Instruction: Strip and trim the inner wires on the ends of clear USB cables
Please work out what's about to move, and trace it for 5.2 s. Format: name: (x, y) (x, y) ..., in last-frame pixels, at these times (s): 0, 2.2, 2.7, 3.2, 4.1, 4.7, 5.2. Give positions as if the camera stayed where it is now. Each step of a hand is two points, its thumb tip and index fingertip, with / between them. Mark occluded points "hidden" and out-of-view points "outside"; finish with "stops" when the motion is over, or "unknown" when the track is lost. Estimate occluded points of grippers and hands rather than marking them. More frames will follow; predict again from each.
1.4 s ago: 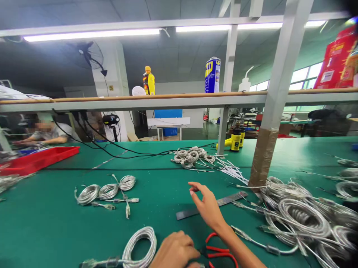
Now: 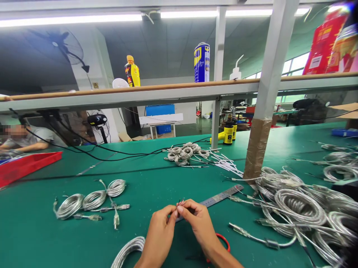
coiled clear USB cable: (129, 253) (122, 264) (122, 264) (122, 262) stops
left hand: (177, 208)/(183, 214) (171, 206)/(176, 216) (171, 205)/(176, 214) (170, 203)/(174, 209) (171, 204)/(175, 209) (168, 202)/(172, 208) (167, 202)/(170, 202)

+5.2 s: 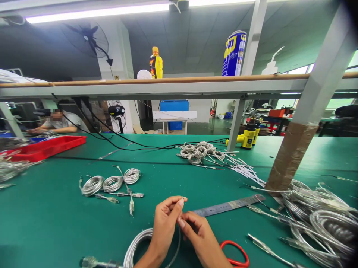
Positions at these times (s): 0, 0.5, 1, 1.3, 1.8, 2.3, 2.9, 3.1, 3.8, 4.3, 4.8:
coiled clear USB cable: (139, 246) (138, 246) (139, 245) (138, 245) (139, 244) (140, 243) (140, 244) (140, 244) (144, 246) (126, 244) (128, 244)
red-handled scissors: (233, 255) (233, 255) (216, 223) (210, 211) (202, 224) (205, 224) (205, 225) (205, 225) (215, 253) stops
steel ruler: (225, 207) (225, 207) (225, 207) (225, 207) (225, 207) (225, 207) (225, 207) (225, 207) (229, 205) (226, 206) (218, 204)
left hand: (184, 199)/(187, 199) (182, 195)/(186, 199) (185, 198)/(188, 202) (186, 197)/(188, 202) (188, 199)/(190, 206) (189, 201)/(191, 208) (188, 202)/(192, 208) (188, 201)/(191, 208) (192, 209)/(194, 216) (184, 211)/(184, 218) (181, 208)/(181, 216)
right hand: (180, 218)/(176, 228) (191, 218)/(188, 223) unknown

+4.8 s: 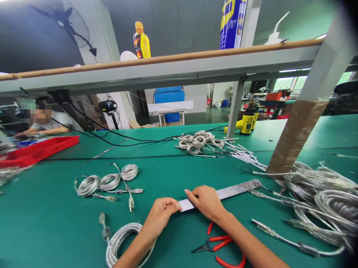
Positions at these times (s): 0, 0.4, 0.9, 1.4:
steel ruler: (220, 194) (225, 191) stops
left hand: (182, 202)/(182, 210) (184, 204)/(185, 213) (186, 206)/(187, 215) (185, 208)/(187, 217)

